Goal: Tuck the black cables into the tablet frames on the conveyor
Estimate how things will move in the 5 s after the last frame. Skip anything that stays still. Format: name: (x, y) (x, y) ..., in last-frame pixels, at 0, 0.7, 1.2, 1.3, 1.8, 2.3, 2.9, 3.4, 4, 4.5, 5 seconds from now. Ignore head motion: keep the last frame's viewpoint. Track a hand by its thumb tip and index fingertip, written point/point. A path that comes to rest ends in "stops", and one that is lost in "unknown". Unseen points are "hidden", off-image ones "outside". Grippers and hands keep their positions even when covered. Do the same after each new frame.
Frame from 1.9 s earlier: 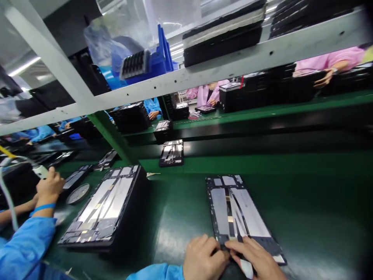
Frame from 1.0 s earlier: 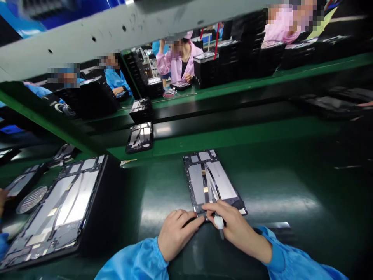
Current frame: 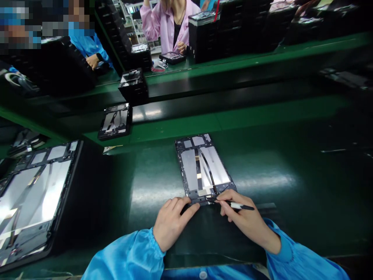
black tweezers with white wrap: (234, 205) (226, 212) (231, 194) (232, 195) (225, 201) (207, 176) (205, 175) (205, 175) (221, 180) stops
left hand: (190, 211)/(198, 204) (189, 215)/(198, 209) (205, 233)/(209, 224) (204, 233)/(210, 225) (206, 233)/(213, 225) (185, 207)/(191, 202) (186, 207)/(190, 202) (186, 207)/(190, 202) (184, 206)/(194, 200) stops
right hand: (220, 200)/(218, 204) (211, 210)/(207, 208) (217, 197)/(218, 199) (217, 200)/(221, 201) (213, 205)/(219, 210) (193, 182)/(200, 182) (194, 182)/(199, 183) (194, 182)/(199, 183) (210, 179)/(213, 185) (208, 181)/(212, 188) (207, 181)/(212, 188)

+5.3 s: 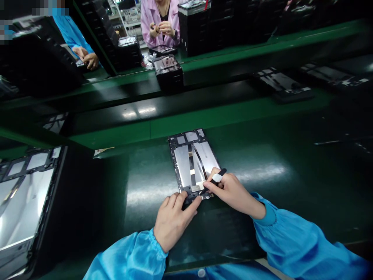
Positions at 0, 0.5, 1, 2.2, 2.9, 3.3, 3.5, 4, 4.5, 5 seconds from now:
black tweezers with white wrap: (216, 180) (231, 173) (229, 173) (222, 172) (234, 190) (225, 207) (208, 208) (204, 210) (203, 209) (219, 214)
open tablet frame with black cables: (194, 163) (196, 157) (143, 112) stops
open tablet frame with black cables: (20, 205) (20, 205) (20, 205) (129, 196) (196, 172) stops
left hand: (190, 207)/(197, 197) (197, 188)/(200, 178) (190, 164)/(194, 153) (105, 193)/(105, 172) (178, 209)/(175, 185) (189, 209)/(189, 204) (190, 208)/(191, 209) (180, 218)/(188, 207) stops
right hand: (203, 181)/(209, 188) (222, 168)/(216, 171) (217, 169)/(207, 164) (214, 167)/(207, 157) (226, 201)/(221, 170) (212, 203)/(203, 189) (196, 205)/(187, 199) (199, 205)/(186, 195) (202, 203)/(185, 193) (206, 212)/(199, 208)

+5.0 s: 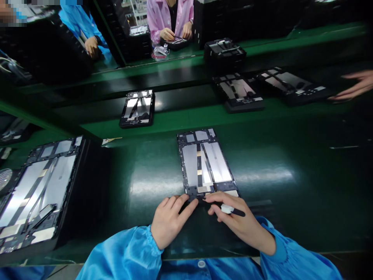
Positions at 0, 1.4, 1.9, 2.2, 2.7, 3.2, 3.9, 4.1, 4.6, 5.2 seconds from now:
black tweezers with white wrap: (225, 208) (235, 195) (225, 205) (223, 181) (206, 174) (206, 174) (224, 179) (223, 179) (223, 178) (235, 176)
left hand: (186, 208)/(195, 199) (201, 229)/(210, 222) (201, 233)/(212, 226) (192, 219)/(202, 215) (185, 208)/(191, 202) (185, 207)/(191, 202) (184, 206)/(194, 199) (185, 206)/(194, 199) (186, 204)/(196, 197) (186, 203)/(195, 198)
right hand: (212, 205)/(204, 201) (216, 199)/(217, 201) (212, 209)/(217, 213) (207, 187)/(214, 189) (193, 181)/(200, 181) (193, 181)/(199, 181) (210, 180)/(214, 185) (209, 181)/(214, 186) (209, 181)/(214, 185) (220, 171)/(223, 178)

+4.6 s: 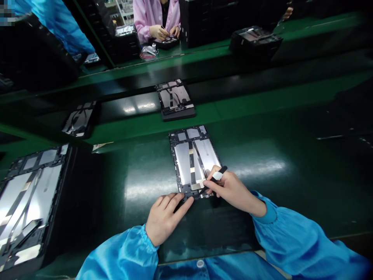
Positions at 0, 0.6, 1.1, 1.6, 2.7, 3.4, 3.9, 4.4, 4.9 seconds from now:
black tweezers with white wrap: (216, 177) (226, 174) (267, 164) (235, 164) (228, 190) (242, 204) (210, 209) (203, 211) (204, 211)
open tablet frame with black cables: (196, 161) (196, 161) (218, 138) (192, 94) stops
open tablet frame with black cables: (175, 98) (175, 98) (175, 98) (155, 96) (194, 170) (198, 168) stops
left hand: (181, 206)/(191, 198) (181, 205)/(190, 199) (210, 168)/(215, 161) (151, 99)/(144, 97) (172, 182)/(168, 167) (196, 220)/(193, 204) (191, 210)/(191, 206) (187, 211)/(189, 209) (181, 216)/(191, 207)
right hand: (203, 181)/(208, 184) (212, 170)/(215, 177) (255, 158)/(248, 160) (224, 161)/(216, 159) (220, 203)/(218, 170) (223, 201)/(217, 184) (199, 204)/(192, 201) (207, 209)/(188, 199) (206, 205)/(188, 196)

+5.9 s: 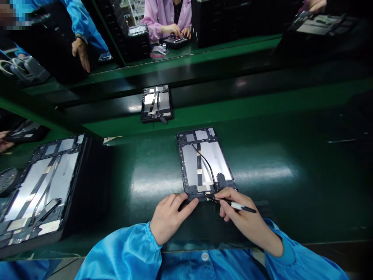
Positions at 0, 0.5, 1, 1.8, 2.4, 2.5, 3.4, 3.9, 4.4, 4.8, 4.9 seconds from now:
black tweezers with white wrap: (235, 205) (224, 212) (232, 204) (210, 177) (208, 177) (208, 177) (208, 177) (222, 183) stops
left hand: (186, 206)/(196, 199) (185, 207)/(194, 201) (203, 237)/(213, 231) (188, 209)/(192, 204) (187, 208)/(192, 202) unknown
right hand: (219, 199)/(216, 201) (211, 207)/(204, 207) (218, 208)/(220, 211) (198, 184)/(203, 186) (196, 183)/(201, 186) (196, 183)/(201, 186) (196, 183)/(200, 185) (210, 185)/(213, 190) (211, 183)/(214, 188) stops

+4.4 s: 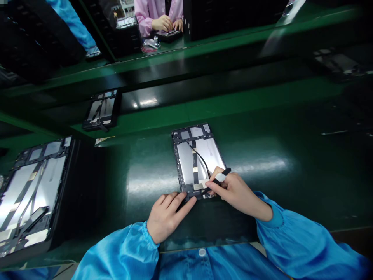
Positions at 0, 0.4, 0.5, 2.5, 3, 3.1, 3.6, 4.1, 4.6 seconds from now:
black tweezers with white wrap: (219, 179) (218, 179) (219, 179) (218, 177) (229, 180) (231, 179) (244, 179) (212, 197) (211, 196)
open tablet frame with black cables: (30, 194) (30, 194) (30, 194) (24, 210) (192, 155) (196, 157) (201, 159) stops
left hand: (182, 206)/(194, 198) (188, 205)/(198, 196) (187, 204)/(198, 197) outside (172, 152)/(168, 142) (177, 158)/(175, 146) (185, 197)/(182, 179) (192, 195)/(194, 197) (191, 196)/(192, 196)
right hand: (206, 181)/(210, 186) (206, 181)/(210, 187) (207, 180)/(211, 187) (208, 172)/(201, 164) (219, 191)/(221, 161) (223, 188)/(223, 162) (230, 188)/(229, 161) (200, 193)/(191, 188) (200, 192)/(192, 185)

